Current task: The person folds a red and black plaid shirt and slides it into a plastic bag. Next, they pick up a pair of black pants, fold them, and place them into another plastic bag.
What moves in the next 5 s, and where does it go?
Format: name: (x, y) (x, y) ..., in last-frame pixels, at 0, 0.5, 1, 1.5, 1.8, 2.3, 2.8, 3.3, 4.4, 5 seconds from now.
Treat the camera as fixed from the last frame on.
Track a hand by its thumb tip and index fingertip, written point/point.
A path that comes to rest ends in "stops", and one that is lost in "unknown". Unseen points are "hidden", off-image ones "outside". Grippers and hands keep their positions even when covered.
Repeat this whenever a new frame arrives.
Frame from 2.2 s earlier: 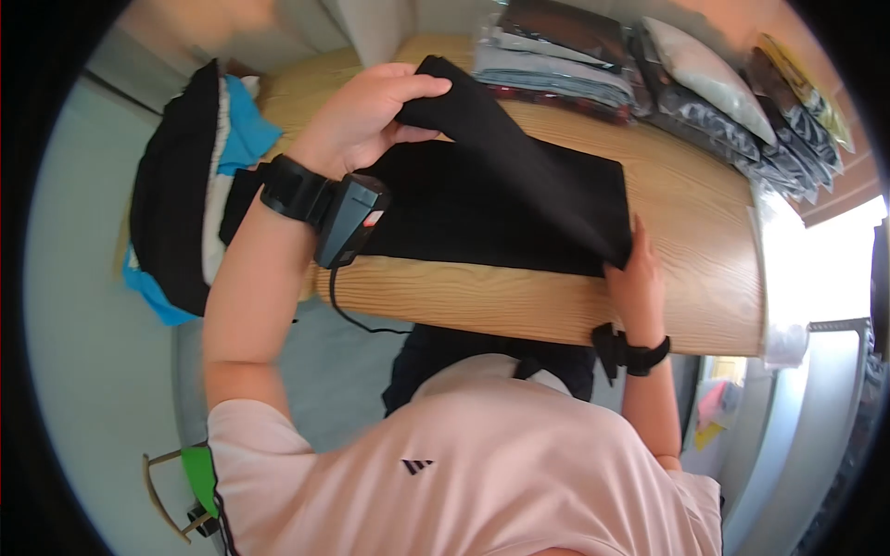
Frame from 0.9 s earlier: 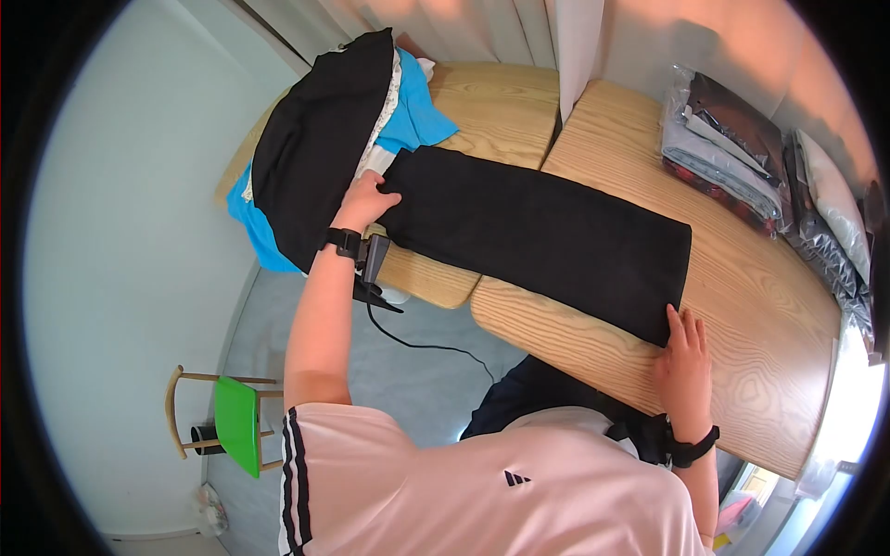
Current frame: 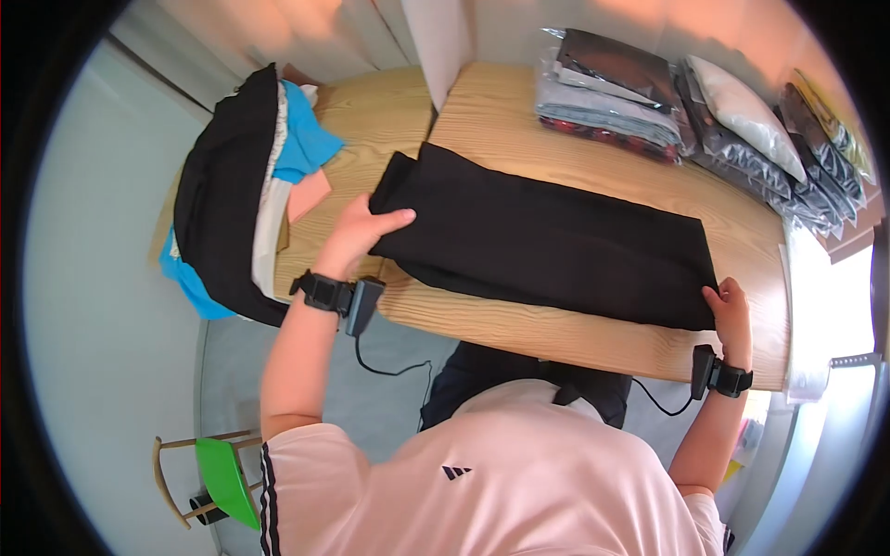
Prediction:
black pants: (545, 243) (576, 255) (550, 259) (537, 259) (538, 254) (507, 261) (516, 266) (515, 252) (645, 281) (623, 277)
left hand: (411, 217)/(401, 196) (418, 232)/(413, 244) (427, 236)/(424, 236) (414, 231)/(427, 237) (431, 242)/(435, 230) (433, 249)/(436, 228) (435, 242)/(439, 229) (397, 202)/(413, 195) (620, 270)/(612, 223) (546, 302)/(541, 251)
right hand: (704, 291)/(717, 298) (487, 280)/(503, 232) (463, 230)/(476, 226) (427, 279)/(429, 245) (430, 301)/(430, 251) (441, 204)/(449, 199) (448, 186)/(455, 173) (547, 298)/(556, 256) (705, 272)/(681, 285) (702, 280)/(702, 280)

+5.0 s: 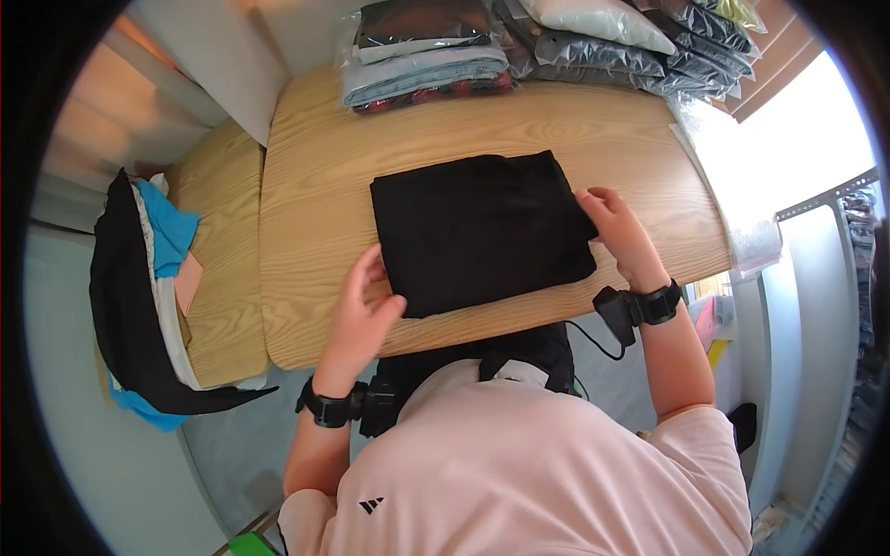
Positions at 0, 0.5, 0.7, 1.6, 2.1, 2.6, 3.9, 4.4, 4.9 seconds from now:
black pants: (480, 234) (500, 211) (517, 198) (543, 175) (550, 185) (695, 271) (749, 349) (720, 219) (641, 198)
clear plastic bag: hidden hidden hidden hidden hidden hidden (732, 198) (528, 261) (370, 230)
left hand: (404, 296)/(381, 247) (430, 270)/(411, 233) (442, 237)/(440, 211) (578, 229)/(564, 177) (576, 300)/(596, 229) (697, 216)/(705, 177) (695, 204)/(691, 204) (414, 306)/(408, 296) (273, 349)/(268, 338)
right hand: (577, 198)/(582, 196) (562, 205)/(588, 189) (583, 191)/(582, 189) (574, 209)/(576, 162) (580, 190)/(569, 186) (718, 298)/(709, 268) (761, 374)/(755, 347) (745, 259)/(730, 237) (684, 234)/(653, 214)

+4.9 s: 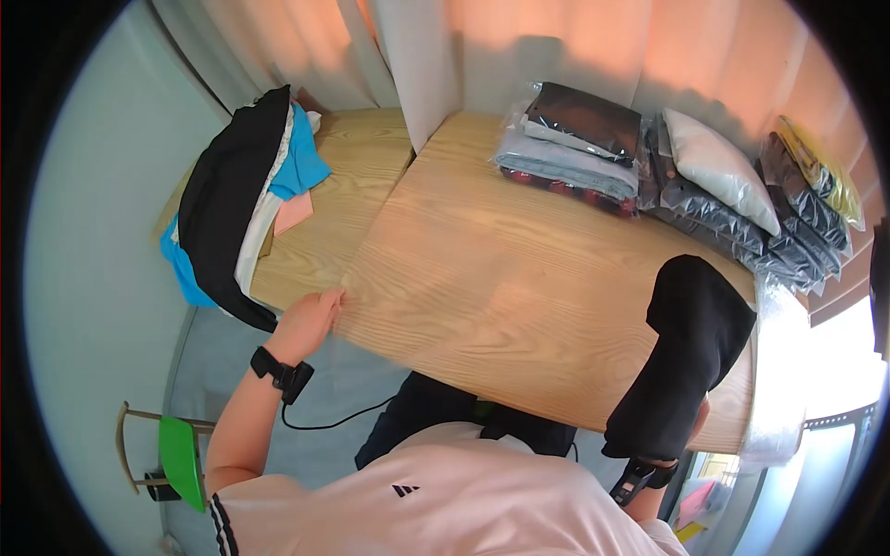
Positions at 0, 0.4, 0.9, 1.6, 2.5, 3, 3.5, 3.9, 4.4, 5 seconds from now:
black pants: (684, 354) (643, 356) (588, 333) (480, 334) (455, 322) (415, 232) (400, 235) (390, 272) (406, 271) (388, 274)
clear plastic bag: (466, 271) (429, 277) (427, 281) (426, 280) (399, 273) (380, 222) (362, 235) (354, 276) (363, 281) (362, 297)
left hand: (337, 309)/(338, 298) (357, 323)/(370, 301) (439, 360)/(439, 323) (394, 333)/(415, 286) (415, 309)/(435, 248) (432, 332)/(482, 281) (405, 369)/(449, 325) (392, 353)/(426, 306) (394, 369)/(433, 333) (357, 387)/(347, 358)
right hand: (704, 399)/(687, 371) (677, 400)/(651, 373) (619, 366)/(628, 327) (511, 363)/(514, 340) (454, 296)/(455, 277) (443, 259)/(451, 238) (414, 243)/(425, 221) (393, 248)/(414, 238) (451, 257)/(448, 237) (401, 360)/(374, 314)

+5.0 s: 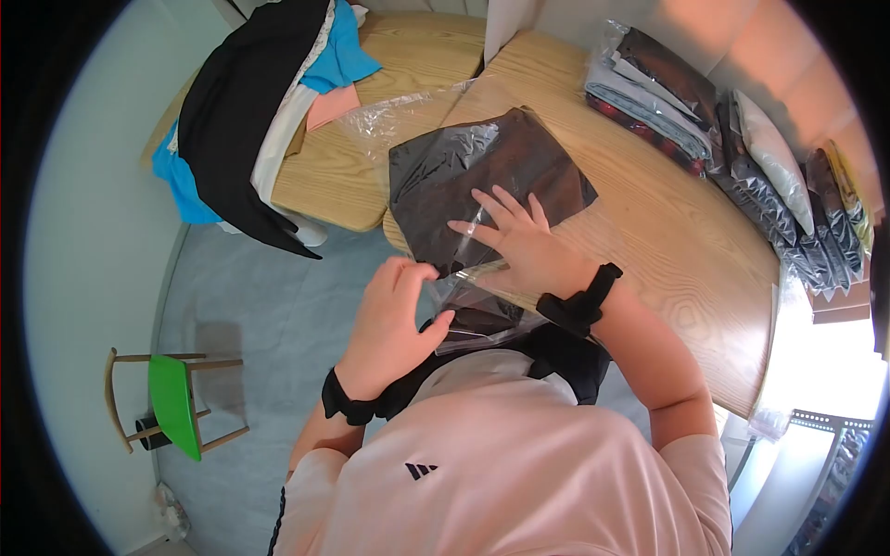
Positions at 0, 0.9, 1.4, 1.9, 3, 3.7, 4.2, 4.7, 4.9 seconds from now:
black pants: (480, 181) (478, 180) (472, 182) (443, 149) (423, 137) (440, 135) (455, 127) (437, 142) (436, 138)
clear plastic bag: (466, 202) (460, 185) (481, 202) (462, 184) (438, 180) (431, 176) (430, 173) (436, 174) (439, 175)
left hand: (446, 315)/(439, 278) (476, 325)/(456, 318) (524, 327)/(535, 280) (521, 348)/(529, 324) (413, 262)/(420, 284) (421, 282)/(430, 301) (421, 289)/(428, 303) stops
right hand: (483, 282)/(457, 225) (491, 236)/(516, 174) (492, 249)/(478, 185) (468, 216)/(450, 157) (413, 222)/(382, 177) (367, 162)/(366, 143) (399, 128)/(402, 132) (406, 125)/(396, 118) (388, 146)/(381, 129)

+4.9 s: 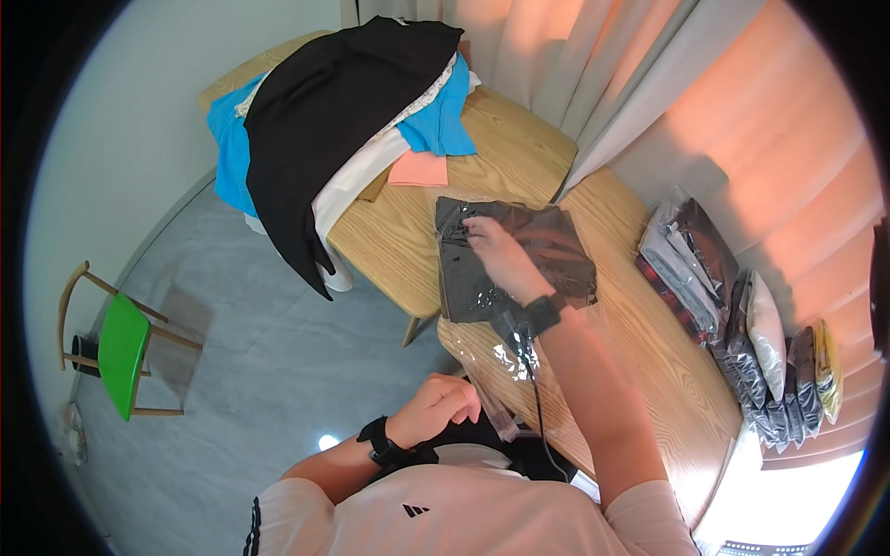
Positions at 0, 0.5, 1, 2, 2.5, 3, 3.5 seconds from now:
black pants: (515, 257) (514, 254) (504, 251) (528, 246) (541, 260) (582, 285) (656, 353)
clear plastic bag: (521, 306) (521, 311) (523, 306) (523, 310) (533, 329) (573, 309) (678, 307)
left hand: (474, 397)/(475, 416) (482, 416)/(469, 434) (476, 417)/(461, 436) (455, 413)/(443, 428) (425, 343)/(426, 375) (451, 235)/(440, 260) (593, 150)/(587, 172)
right hand: (470, 245)/(467, 224) (469, 318)/(466, 272) (519, 239)/(520, 212) (520, 286)/(547, 262) (613, 329)/(606, 341) (666, 299)/(667, 314) (773, 308)/(767, 311)

